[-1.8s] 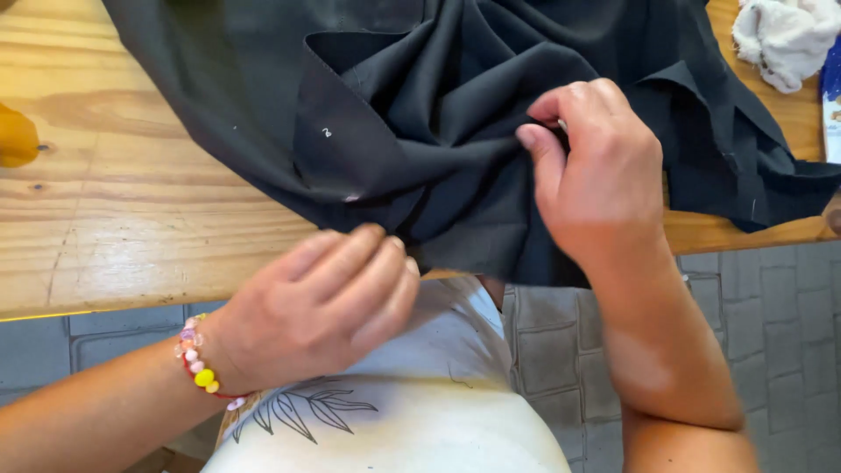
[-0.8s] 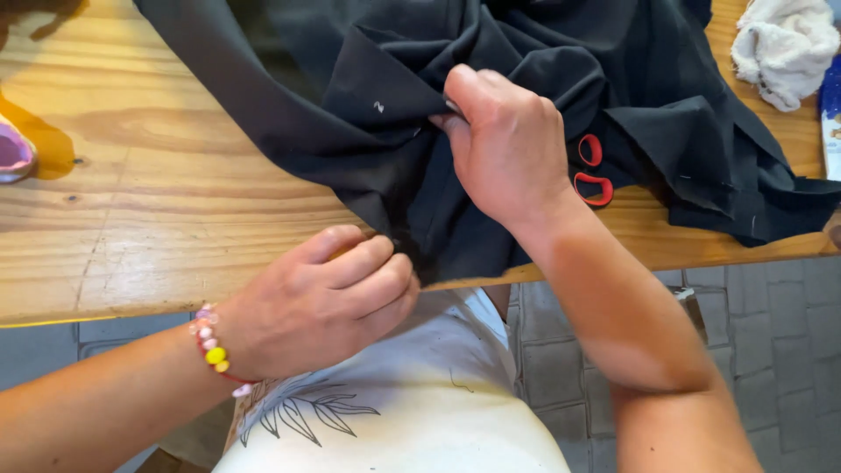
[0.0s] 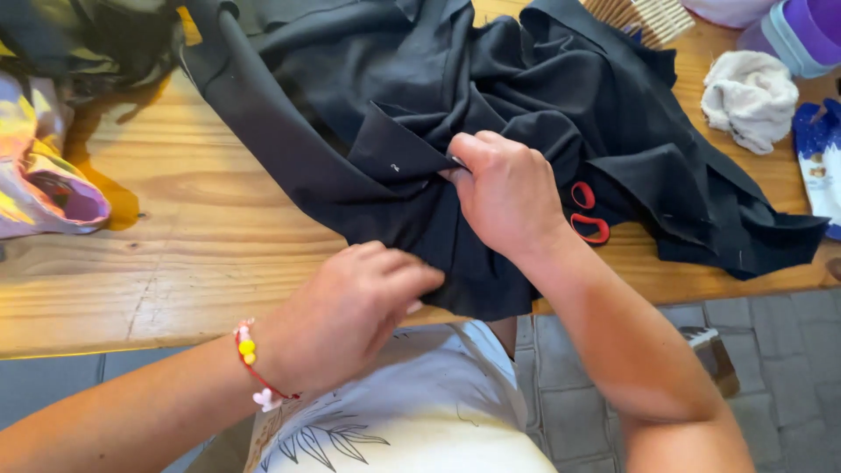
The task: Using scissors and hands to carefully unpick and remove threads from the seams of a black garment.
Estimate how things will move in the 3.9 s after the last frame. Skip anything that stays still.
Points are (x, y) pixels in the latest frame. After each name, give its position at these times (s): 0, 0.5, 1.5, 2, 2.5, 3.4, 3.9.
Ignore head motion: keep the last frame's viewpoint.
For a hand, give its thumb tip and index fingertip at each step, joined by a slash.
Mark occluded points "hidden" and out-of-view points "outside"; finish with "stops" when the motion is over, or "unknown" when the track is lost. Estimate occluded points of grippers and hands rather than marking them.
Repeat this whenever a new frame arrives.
black garment: (480, 145) (485, 149) (472, 170) (469, 173) (474, 172) (476, 162) (486, 142)
scissors with red and black handles: (573, 209) (578, 210) (591, 240) (546, 261) (643, 260) (553, 275) (611, 236)
left hand: (421, 298)/(441, 288) (428, 254)/(385, 256) (394, 269)/(392, 274) (423, 298)/(415, 274) (399, 283)/(415, 276) (452, 312)/(440, 312) (388, 236)/(387, 248)
right hand: (456, 169)/(464, 170) (465, 162)/(468, 159) (491, 230)/(446, 195) (444, 289)/(438, 300) (567, 288)/(579, 298) (450, 344)/(447, 273) (531, 269)/(498, 263)

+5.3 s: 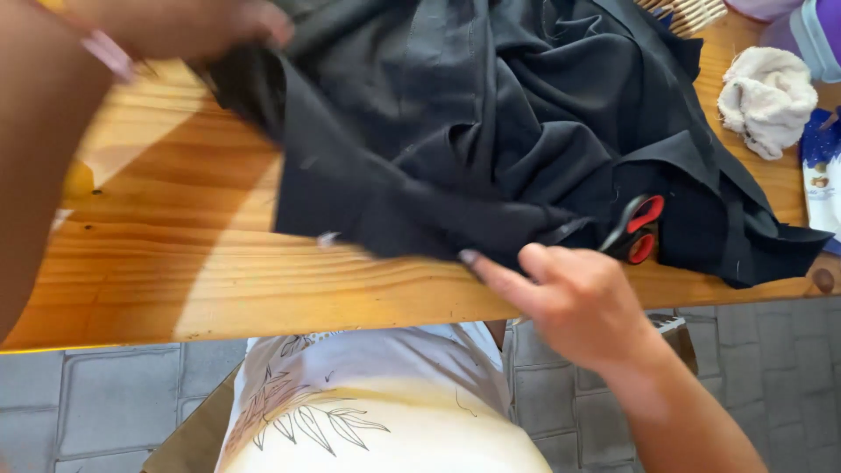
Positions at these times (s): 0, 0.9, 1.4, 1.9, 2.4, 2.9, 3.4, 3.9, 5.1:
black garment: (513, 131) (485, 155) (482, 145) (464, 164) (449, 170) (459, 172) (468, 168) (479, 163) (470, 168)
scissors with red and black handles: (618, 240) (598, 236) (665, 226) (580, 282) (520, 286) (524, 278) (543, 263) (582, 279) (500, 261)
left hand: (245, 30)/(232, 55) (383, 328)/(343, 327) (257, 222)/(212, 222) (379, 308)/(341, 307) (333, 321)/(339, 335) (375, 306)/(367, 309) (385, 305)/(412, 291) (400, 292)/(414, 283) (401, 327)/(390, 281)
right hand: (525, 266)/(470, 254) (498, 291)/(481, 288) (565, 244)/(550, 240) (450, 289)/(437, 263) (395, 315)/(368, 278) (394, 300)/(405, 297) (434, 258)/(416, 245) (451, 262)/(454, 280) (436, 265)/(436, 228)

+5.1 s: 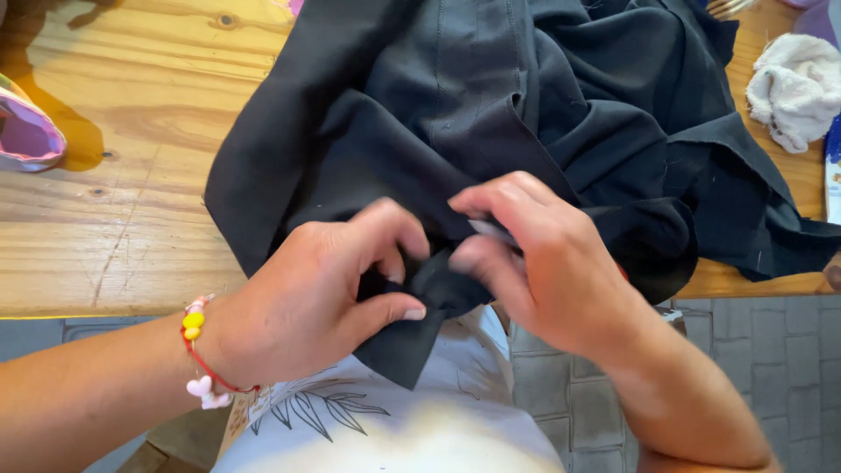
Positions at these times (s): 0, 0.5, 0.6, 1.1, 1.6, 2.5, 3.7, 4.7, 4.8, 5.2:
scissors with red and black handles: (526, 243) (505, 248) (505, 249) (509, 249) (523, 256) (586, 282) (550, 321) (535, 308) (537, 296) (559, 324)
left hand: (421, 309)/(411, 261) (414, 292)/(394, 279) (416, 286)/(391, 286) (399, 279)/(432, 279) (416, 278)/(421, 278) (404, 274)/(419, 274) (445, 309)/(414, 315) (399, 250)/(428, 223) (416, 288)/(445, 234) (387, 222)/(343, 253)
right hand: (458, 246)/(460, 207) (446, 254)/(465, 262) (448, 257)/(470, 268) (452, 250)/(468, 261) (462, 245)/(473, 261) (460, 278)/(466, 286) (435, 306)/(420, 259) (459, 277)/(460, 281) (466, 280)/(452, 269) (491, 310)/(476, 328)

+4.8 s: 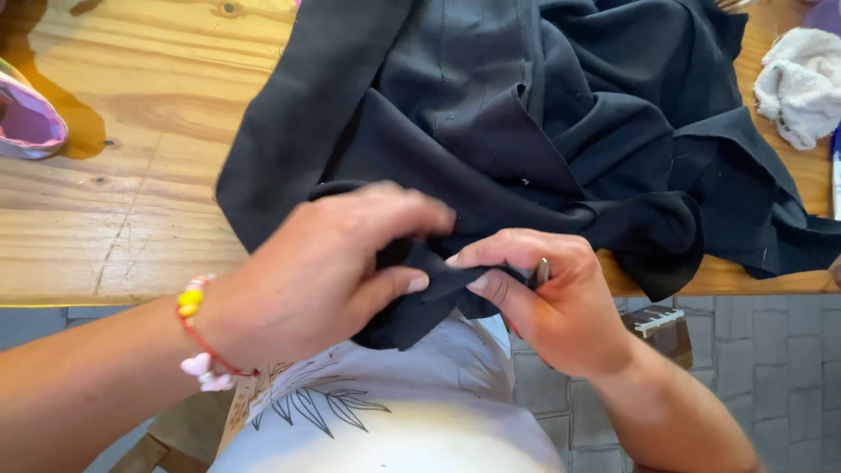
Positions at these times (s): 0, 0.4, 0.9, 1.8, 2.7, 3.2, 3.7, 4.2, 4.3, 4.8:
scissors with red and black handles: (540, 292) (562, 320) (520, 322) (517, 314) (522, 289) (529, 283) (518, 314) (527, 323) (524, 320) (508, 305)
left hand: (418, 282)/(448, 227) (389, 215)/(345, 246) (404, 291)/(426, 275) (438, 285)/(430, 277) (410, 281)/(413, 253) (416, 268)/(411, 274) (429, 323)/(451, 211) (436, 255)/(404, 265) (450, 264)/(411, 271) (477, 268)/(487, 251)
right hand: (468, 274)/(455, 263) (494, 305)/(478, 323) (487, 256)/(480, 258) (485, 224)/(474, 233) (460, 267)/(468, 276) (458, 277)/(457, 275) (511, 244)/(514, 242) (448, 309)/(480, 275) (443, 291)/(476, 284) (477, 284)/(498, 301)

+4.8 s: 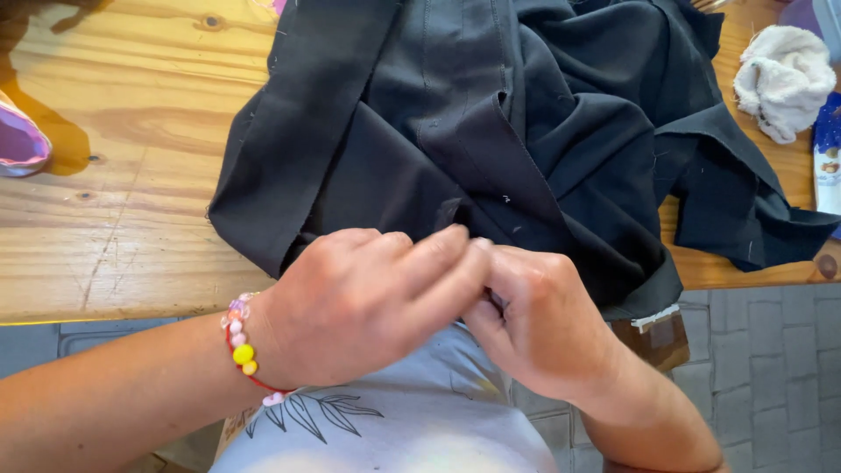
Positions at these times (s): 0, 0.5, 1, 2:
black garment: (486, 151) (492, 156) (499, 157) (508, 176)
scissors with red and black handles: (497, 305) (523, 322) (516, 329) (525, 362)
left hand: (462, 269)/(472, 252) (447, 262)/(421, 274) (445, 269)/(436, 280) outside/(324, 459)
right hand: (466, 285)/(487, 301) (517, 276)/(489, 285) (460, 281)/(457, 278) (475, 448)/(489, 443)

